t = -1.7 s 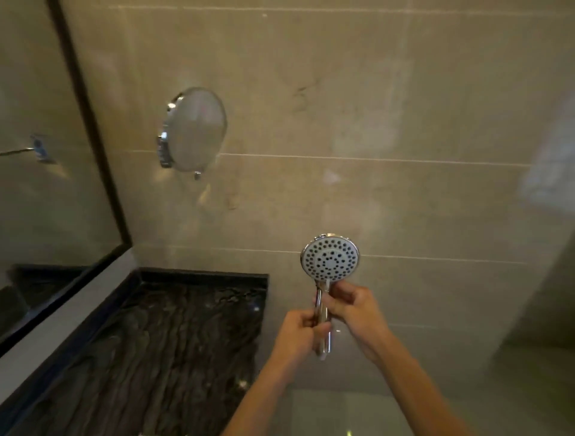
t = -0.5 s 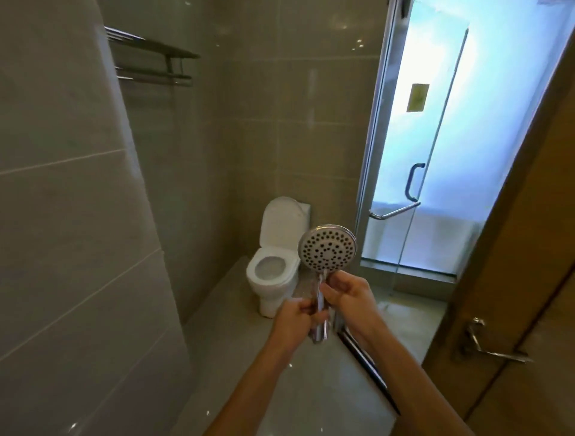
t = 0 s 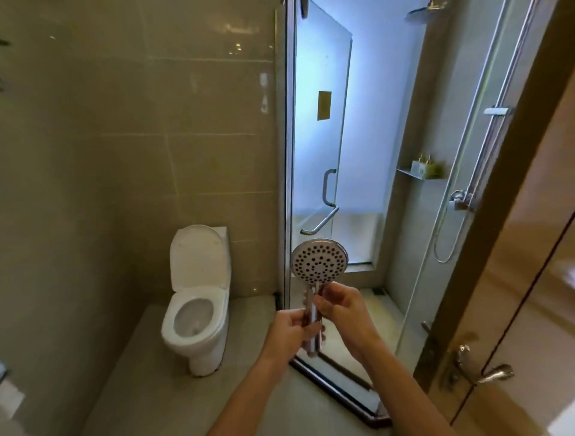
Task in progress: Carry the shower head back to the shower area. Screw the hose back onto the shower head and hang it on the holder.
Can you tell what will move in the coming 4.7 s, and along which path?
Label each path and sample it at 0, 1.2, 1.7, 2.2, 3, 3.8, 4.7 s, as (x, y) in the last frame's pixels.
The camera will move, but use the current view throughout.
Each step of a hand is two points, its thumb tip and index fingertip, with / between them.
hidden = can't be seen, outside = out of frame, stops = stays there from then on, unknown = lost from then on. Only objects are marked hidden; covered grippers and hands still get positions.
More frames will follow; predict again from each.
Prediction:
chrome handheld shower head: (316, 280) (354, 186) (373, 174) (403, 162) (440, 149) (456, 149) (461, 150)
flexible metal shower hose: (456, 245) (456, 245) (456, 245) (456, 245) (456, 245) (456, 245) (531, 207)
left hand: (321, 326)/(323, 322) (350, 208)/(352, 207) (368, 191)/(369, 193) (397, 180)/(399, 181) (434, 163)/(434, 165) (447, 163)/(447, 163) (451, 164)/(452, 165)
right hand: (316, 301)/(311, 298) (351, 193)/(348, 191) (368, 182)/(366, 178) (398, 168)/(396, 166) (446, 150)/(451, 150) (501, 123)/(501, 124) (510, 120)/(503, 119)

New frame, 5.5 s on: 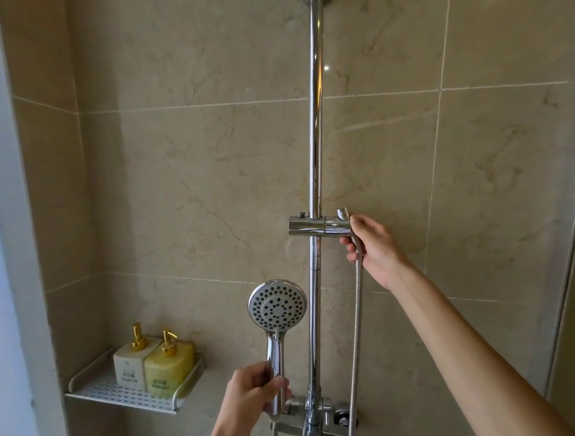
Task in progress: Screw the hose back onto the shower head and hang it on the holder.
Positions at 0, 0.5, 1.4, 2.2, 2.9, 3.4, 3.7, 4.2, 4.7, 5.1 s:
chrome handheld shower head: (277, 329) (279, 333) (275, 324) (289, 313) (282, 312) (274, 313) (279, 312) (280, 308) (283, 303) (281, 303)
flexible metal shower hose: (357, 337) (361, 337) (373, 371) outside outside outside outside outside outside outside
left hand: (280, 384)/(284, 385) (284, 390)/(284, 389) (283, 381)/(288, 384) (304, 373)/(305, 381) (300, 372)/(311, 375) (298, 371)/(308, 374) (301, 371)/(311, 374) (300, 368)/(308, 372) (304, 367)/(312, 368) (302, 367)/(311, 368)
right hand: (349, 222)/(344, 221) (340, 214)/(339, 216) (362, 272)/(357, 273) (300, 431)/(301, 426) (307, 422)/(309, 431) (298, 426)/(307, 420) (301, 422)/(311, 425) (314, 412)/(299, 426) (307, 419)/(311, 405) (303, 428)/(302, 413)

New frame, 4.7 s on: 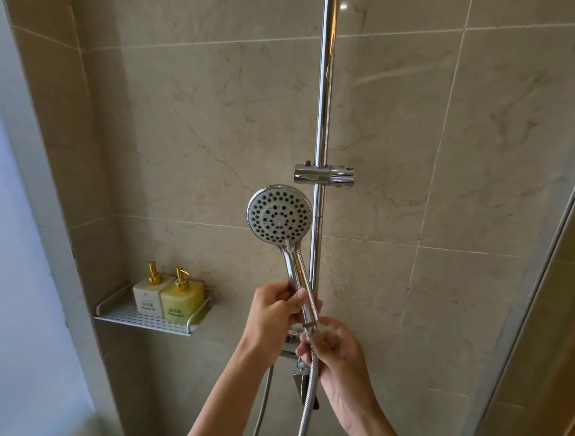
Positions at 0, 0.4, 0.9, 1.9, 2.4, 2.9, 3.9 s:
right hand: (303, 334)/(307, 327) (299, 339)/(299, 332) (300, 336)/(294, 339) (308, 323)/(291, 331) (312, 320)/(294, 331) (308, 324)/(300, 331) (307, 333)/(295, 339)

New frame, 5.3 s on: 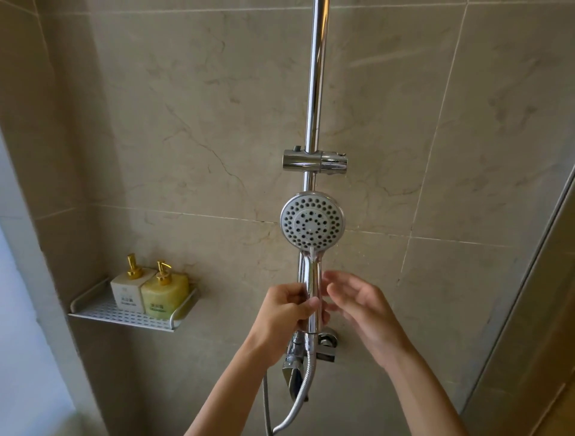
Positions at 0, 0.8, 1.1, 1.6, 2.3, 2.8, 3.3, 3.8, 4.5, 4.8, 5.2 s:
chrome handheld shower head: (312, 250) (356, 297) (355, 323) (375, 376) (386, 397) (388, 408) (391, 423) (408, 434) outside outside outside
flexible metal shower hose: (296, 409) outside outside outside outside outside outside outside outside outside outside
left hand: (316, 303)/(322, 303) (335, 363)/(342, 378) (340, 400)/(345, 408) outside (287, 373)/(291, 389) (294, 363)/(296, 384) (296, 355)/(297, 397) (295, 357)/(296, 393) (293, 353)/(294, 395) (293, 356)/(297, 394) (296, 375)/(298, 392)
right hand: (325, 286)/(318, 276) (337, 318)/(335, 300) (360, 338)/(332, 326) (374, 405)/(352, 407) (392, 395)/(371, 413) (393, 404)/(376, 432) (394, 421)/outside (416, 433)/outside outside outside outside

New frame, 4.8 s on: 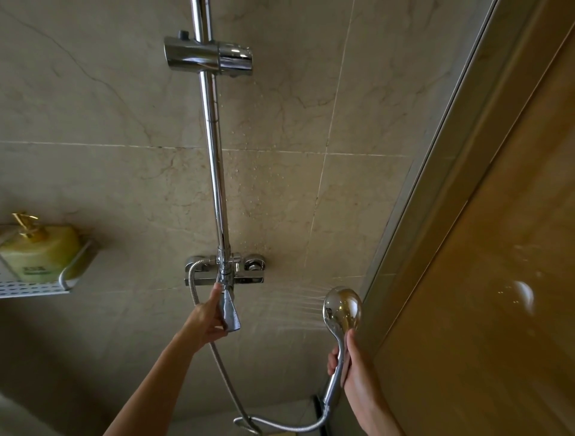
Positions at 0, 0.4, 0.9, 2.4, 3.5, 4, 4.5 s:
chrome handheld shower head: (341, 333) (340, 330) (344, 335) (346, 332) (337, 317) (330, 314) (324, 305)
flexible metal shower hose: (256, 420) (257, 416) (252, 427) (258, 417) (257, 404) (252, 402) (249, 427)
chrome faucet lever: (229, 312) (228, 313) (227, 315) (230, 313) (233, 309) (232, 306) (216, 311)
left hand: (221, 286)/(230, 317) (225, 302)/(231, 315) (222, 305)/(231, 326) (227, 287)/(229, 320) (222, 289)/(229, 304) (221, 292)/(231, 308) (248, 313)/(261, 332)
right hand: (347, 331)/(331, 350) (349, 330)/(335, 357) (352, 334)/(337, 361) (354, 332)/(341, 355) (344, 317)/(329, 338) (338, 311)/(323, 333) (309, 316)/(314, 328)

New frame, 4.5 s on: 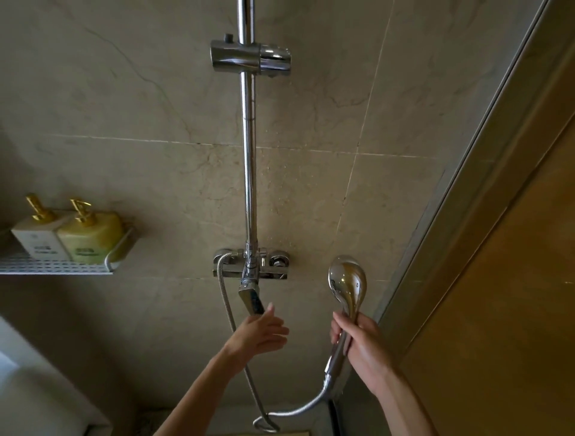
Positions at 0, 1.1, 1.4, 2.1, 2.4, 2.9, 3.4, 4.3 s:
chrome handheld shower head: (349, 304) (304, 245) (312, 220) (328, 104) (343, 34) outside outside outside
flexible metal shower hose: (271, 414) (268, 366) (270, 345) (293, 270) (293, 240) (286, 199) (281, 175) (279, 178)
left hand: (273, 306)/(284, 326) (303, 306)/(302, 310) (310, 281)/(298, 290) (313, 215)/(318, 218) (310, 202)/(316, 200) (294, 170)/(302, 172) (288, 132)/(296, 136) (281, 143)/(291, 147)
right hand: (334, 314)/(338, 325) (298, 261)/(296, 269) (304, 231)/(301, 241) (323, 120)/(317, 118) (335, 62)/(329, 60) outside outside outside

